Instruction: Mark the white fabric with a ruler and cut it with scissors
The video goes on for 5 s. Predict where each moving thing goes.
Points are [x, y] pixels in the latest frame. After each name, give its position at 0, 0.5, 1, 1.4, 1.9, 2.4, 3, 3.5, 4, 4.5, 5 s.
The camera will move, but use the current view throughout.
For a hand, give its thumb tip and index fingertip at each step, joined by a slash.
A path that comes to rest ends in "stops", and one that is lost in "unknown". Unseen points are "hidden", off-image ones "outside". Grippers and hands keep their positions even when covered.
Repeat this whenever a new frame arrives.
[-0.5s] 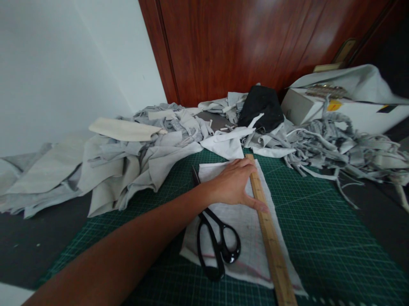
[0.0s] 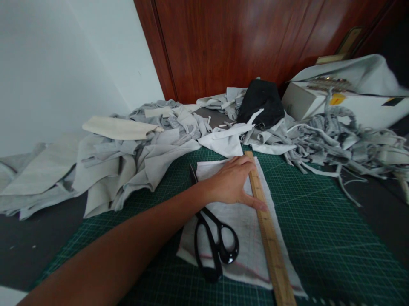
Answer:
wooden ruler: [266, 223] [264, 223] [264, 217] [264, 218] [264, 220] [265, 220] [265, 221] [266, 225] [266, 226] [268, 232] [268, 233]
pink tailor's chalk: hidden [300, 180] [264, 149] [259, 157] [257, 153] [257, 155] [258, 153] [262, 176] [261, 163] [262, 178] [273, 186]
left hand: [267, 214]/[261, 174] [269, 215]/[261, 175] [268, 213]/[261, 173] [268, 212]/[261, 171] [268, 212]/[260, 172] [267, 211]/[260, 171] [268, 212]/[262, 174] [268, 220]/[260, 176] [269, 221]/[263, 174] [269, 228]/[261, 178] [274, 236]/[262, 174]

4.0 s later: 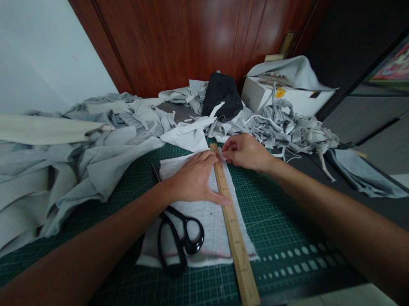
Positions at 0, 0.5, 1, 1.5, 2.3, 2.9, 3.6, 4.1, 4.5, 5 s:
pink tailor's chalk: [223, 156] [224, 169] [232, 176] [227, 175] [230, 192] [232, 184] [234, 205] [243, 235] [254, 267] [239, 211]
left hand: [230, 208]/[225, 166] [231, 215]/[223, 170] [235, 221]/[224, 166] [234, 222]/[223, 167] [234, 221]/[224, 167] [234, 223]/[224, 164] [233, 222]/[226, 163] [234, 219]/[226, 161] [235, 220]/[223, 162] [232, 222]/[224, 162]
right hand: [224, 156]/[222, 155] [228, 172]/[224, 173] [232, 177]/[231, 176] [231, 175]/[228, 175] [236, 196]/[233, 197] [232, 185]/[232, 186] [237, 202]/[235, 206] [247, 239]/[250, 253] [259, 276]/[270, 295] [240, 209]/[240, 214]

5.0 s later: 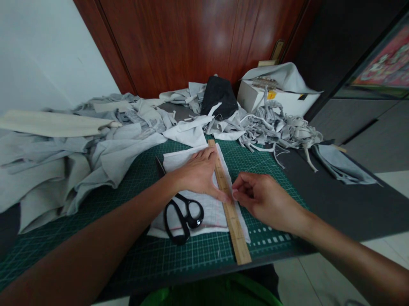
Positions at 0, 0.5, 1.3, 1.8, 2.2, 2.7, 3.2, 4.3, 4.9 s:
pink tailor's chalk: [233, 194] [234, 194] [232, 189] [235, 201] [238, 204] [240, 205] [239, 209] [246, 209] [243, 148]
right hand: [235, 193]/[234, 196] [236, 191]/[234, 196] [234, 190]/[233, 194] [237, 203]/[237, 209] [239, 202]/[239, 209] [240, 203]/[241, 212] [243, 212]/[244, 222] [246, 207]/[248, 217] [243, 146]/[242, 146]

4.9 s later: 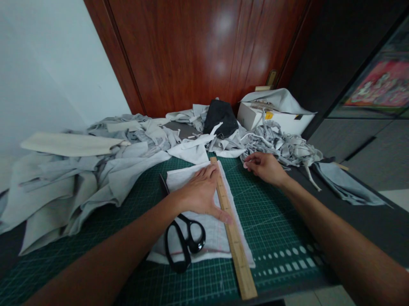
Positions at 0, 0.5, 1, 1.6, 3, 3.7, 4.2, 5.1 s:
wooden ruler: [230, 224] [229, 220] [248, 179] [262, 188] stops
black tailor's scissors: [176, 217] [176, 217] [176, 217] [170, 207] [178, 198] [223, 158] [216, 189] [206, 165]
white fabric piece with red lines: [201, 216] [201, 216] [201, 216] [201, 216] [202, 229] [203, 226] [199, 231] [208, 198]
left hand: [232, 223]/[222, 170] [226, 217]/[223, 171] [216, 218]/[216, 179] [162, 203]/[163, 205] [224, 265]/[233, 248] [222, 274]/[244, 263] [225, 277]/[238, 275] [233, 247]/[221, 230]
right hand: [244, 163]/[244, 163] [226, 220]/[233, 212] [266, 189]/[264, 191] [168, 256]/[176, 245] [188, 224]/[189, 217] [211, 195]/[224, 183] [224, 199]/[225, 191] [217, 192]/[223, 191]

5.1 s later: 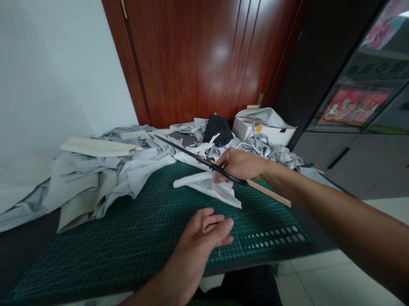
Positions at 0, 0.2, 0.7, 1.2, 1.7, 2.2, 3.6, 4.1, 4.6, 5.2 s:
black tailor's scissors: [208, 165] [212, 137] [221, 137] [216, 145] [233, 163] [213, 167] [185, 175] [171, 169] [174, 181] [175, 185]
white fabric piece with red lines: [210, 185] [207, 175] [207, 169] [194, 170] [179, 152] [168, 143] [161, 154] [152, 145] [184, 149] [185, 151]
left hand: [228, 217]/[219, 212] [220, 180]/[226, 182] [229, 188]/[229, 171] [215, 171]/[211, 156] [196, 152]/[185, 134] [186, 147]/[174, 130] [175, 157]/[172, 149] [162, 155]/[158, 145] [174, 156]/[179, 143] [179, 158]/[187, 147]
right hand: [216, 182]/[221, 182] [215, 170]/[224, 166] [215, 162]/[219, 158] [205, 162]/[208, 163] [208, 187]/[214, 175] [200, 189]/[200, 186] [189, 199]/[191, 184] [210, 164]/[209, 166] [206, 201]/[186, 196] [187, 220]/[176, 211]

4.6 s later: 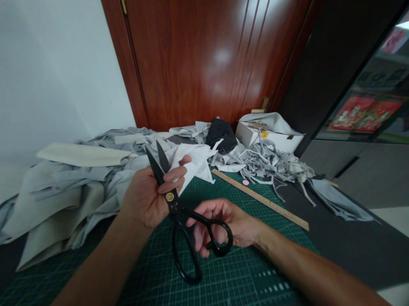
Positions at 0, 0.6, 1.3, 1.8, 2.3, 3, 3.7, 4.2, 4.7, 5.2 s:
black tailor's scissors: [174, 205] [174, 211] [186, 215] [204, 191] [200, 192] [210, 181] [210, 182] stops
white fabric piece with red lines: [187, 162] [188, 164] [188, 167] [153, 164] [161, 158] [169, 150] stops
left hand: [173, 170]/[180, 154] [180, 173]/[190, 159] [190, 175]/[198, 169] [186, 168]/[175, 154] unknown
right hand: [217, 241]/[188, 224] [191, 272]/[175, 247] [198, 286]/[178, 236] [206, 226]/[197, 211] [199, 226]/[197, 215] [206, 210]/[206, 198] [204, 213]/[206, 199] [203, 213]/[206, 201] [202, 215]/[205, 203] [201, 216]/[205, 204]

